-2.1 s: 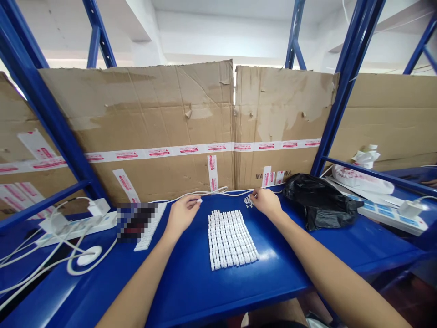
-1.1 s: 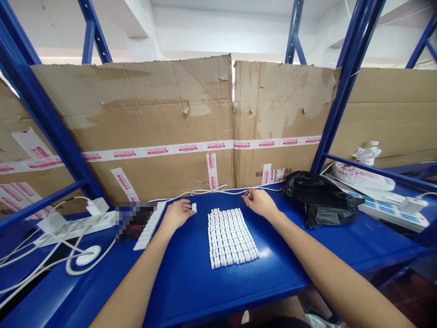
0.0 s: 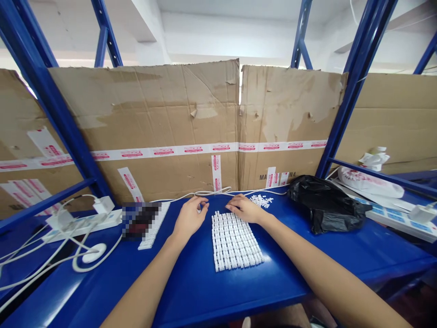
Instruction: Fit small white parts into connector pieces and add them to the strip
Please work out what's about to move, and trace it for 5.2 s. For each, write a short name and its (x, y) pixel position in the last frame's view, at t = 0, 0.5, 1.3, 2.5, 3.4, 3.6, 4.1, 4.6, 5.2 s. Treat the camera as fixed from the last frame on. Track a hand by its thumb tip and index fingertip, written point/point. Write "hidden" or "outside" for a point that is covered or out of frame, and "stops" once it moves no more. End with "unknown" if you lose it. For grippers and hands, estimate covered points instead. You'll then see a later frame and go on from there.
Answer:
white connector piece: hidden (214, 206) (217, 203) (225, 207) (226, 207) (225, 207) (226, 207) (219, 199) (224, 206)
left hand: (207, 204)/(210, 203) (215, 207)/(218, 205) (221, 203)/(219, 202) (227, 211)/(223, 205) (229, 212)/(229, 206) (228, 212)/(226, 198) (228, 213)/(227, 198) (219, 199)/(218, 197) (224, 204)/(223, 202)
right hand: (227, 208)/(225, 212) (238, 198)/(237, 197) (241, 203)/(239, 208) (230, 208)/(226, 207) (232, 207)/(228, 207) (231, 207)/(228, 206) (235, 204)/(233, 202) (241, 200)/(238, 196) (231, 208)/(224, 204)

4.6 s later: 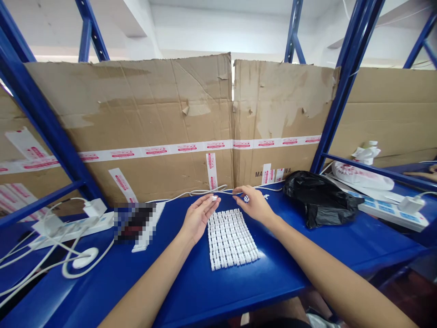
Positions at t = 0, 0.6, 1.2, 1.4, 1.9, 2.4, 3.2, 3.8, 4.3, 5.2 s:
white connector piece: (214, 198) (219, 204) (198, 201) (190, 205) (194, 212) stops
left hand: (213, 198)/(213, 196) (219, 203)/(219, 201) (202, 204)/(201, 199) (192, 206)/(190, 205) (197, 220)/(189, 213) (197, 210)/(187, 209) (215, 202)/(213, 202) (216, 205)/(215, 203) (219, 207)/(217, 205) (216, 211)/(220, 199)
right hand: (237, 197)/(233, 194) (226, 206)/(218, 203) (254, 189)/(253, 188) (259, 192)/(257, 188) (261, 193)/(258, 189) (227, 209)/(216, 206) (225, 200)/(223, 197) (222, 206)/(217, 205) (243, 192)/(241, 192) (223, 207)/(218, 203)

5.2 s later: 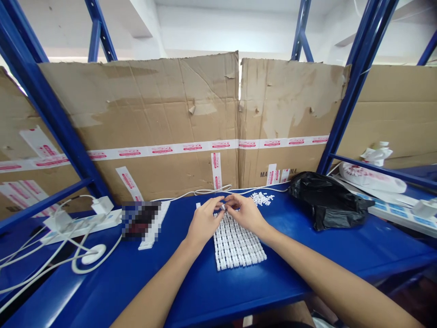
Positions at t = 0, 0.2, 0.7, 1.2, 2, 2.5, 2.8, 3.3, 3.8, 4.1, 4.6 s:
white connector piece: (224, 206) (225, 206) (209, 201) (199, 216) stops
left hand: (222, 210)/(225, 198) (222, 211)/(226, 202) (211, 203)/(212, 199) (202, 217)/(197, 212) (196, 210)/(190, 205) (143, 207)/(148, 196) (145, 211)/(150, 204) (136, 212)/(148, 203) (144, 207)/(152, 195) (138, 206)/(147, 198) (124, 224)/(139, 212)
right hand: (228, 207)/(224, 203) (230, 207)/(226, 206) (253, 194)/(250, 192) (260, 195)/(256, 196) (259, 194)/(257, 194) (254, 195)/(253, 198) (254, 196)/(254, 198) (254, 196)/(254, 198) (250, 196)/(249, 199) stops

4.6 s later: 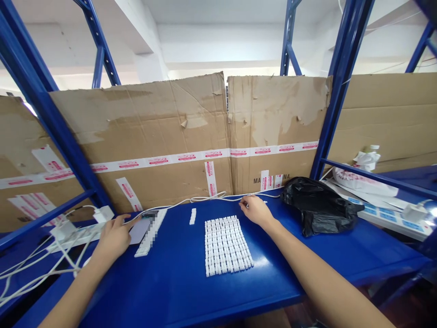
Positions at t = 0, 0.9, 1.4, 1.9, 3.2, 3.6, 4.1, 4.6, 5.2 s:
white connector piece: hidden hidden hidden hidden hidden (218, 204) (213, 211) stops
left hand: (123, 232)/(137, 221) (198, 210)/(203, 203) (177, 205)/(166, 204) (200, 209)/(199, 201) (211, 213)/(214, 208) (219, 203)/(224, 202) (214, 212)/(218, 211) (213, 212)/(217, 211) (213, 212)/(215, 208)
right hand: (242, 204)/(242, 207) (235, 214)/(231, 217) (236, 213)/(231, 215) (236, 215)/(231, 217) (235, 212)/(232, 210) (220, 206)/(215, 204) (218, 215)/(211, 211) (220, 214)/(215, 211) (229, 212)/(224, 202)

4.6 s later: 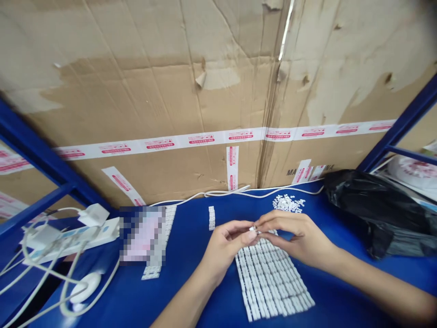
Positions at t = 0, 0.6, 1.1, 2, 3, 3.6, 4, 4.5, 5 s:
white connector piece: (253, 231) (250, 229) hidden hidden (273, 229) (255, 228) (219, 238) (216, 237) (215, 234)
left hand: (256, 233)/(256, 225) (253, 231)/(249, 217) (225, 254)/(227, 242) (133, 273)/(143, 258) (274, 230)/(260, 213) (258, 226)/(246, 214) (220, 240)/(217, 234) (214, 239)/(211, 227) (211, 233)/(208, 219)
right hand: (267, 236)/(258, 231) (273, 227)/(265, 212) (276, 241)/(268, 235) (278, 226)/(275, 224) (276, 228)/(272, 228) (285, 215)/(280, 209) (284, 208)/(280, 206) (276, 216)/(273, 218) (275, 226)/(267, 228)

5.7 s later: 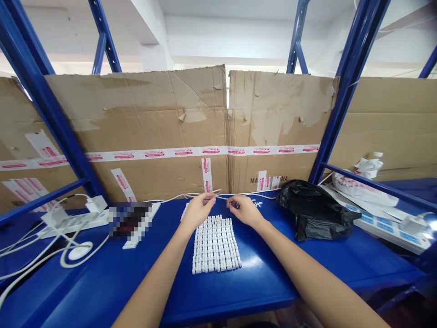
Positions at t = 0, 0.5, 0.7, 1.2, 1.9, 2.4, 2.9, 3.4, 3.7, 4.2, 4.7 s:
white connector piece: (214, 197) (221, 208) (222, 207) (222, 207) (223, 209) (222, 211) (187, 219) (180, 225) stops
white connector piece: hidden hidden hidden hidden hidden hidden hidden hidden hidden (230, 213) (220, 205)
left hand: (218, 200)/(217, 197) (221, 208)/(220, 204) (222, 207)/(221, 204) (224, 206)/(221, 207) (223, 213)/(222, 209) (221, 215)/(226, 209) (189, 220)/(192, 218) (180, 226)/(184, 222) (183, 223)/(184, 216) (209, 198)/(210, 194) (219, 205)/(221, 203)
right hand: (229, 207)/(226, 205) (226, 208)/(220, 205) (225, 208)/(219, 204) (229, 207)/(224, 206) (225, 208)/(222, 209) (227, 211)/(225, 209) (251, 201)/(249, 201) (239, 206)/(237, 207) (231, 211)/(223, 210) (231, 212)/(226, 211) (225, 206)/(222, 202)

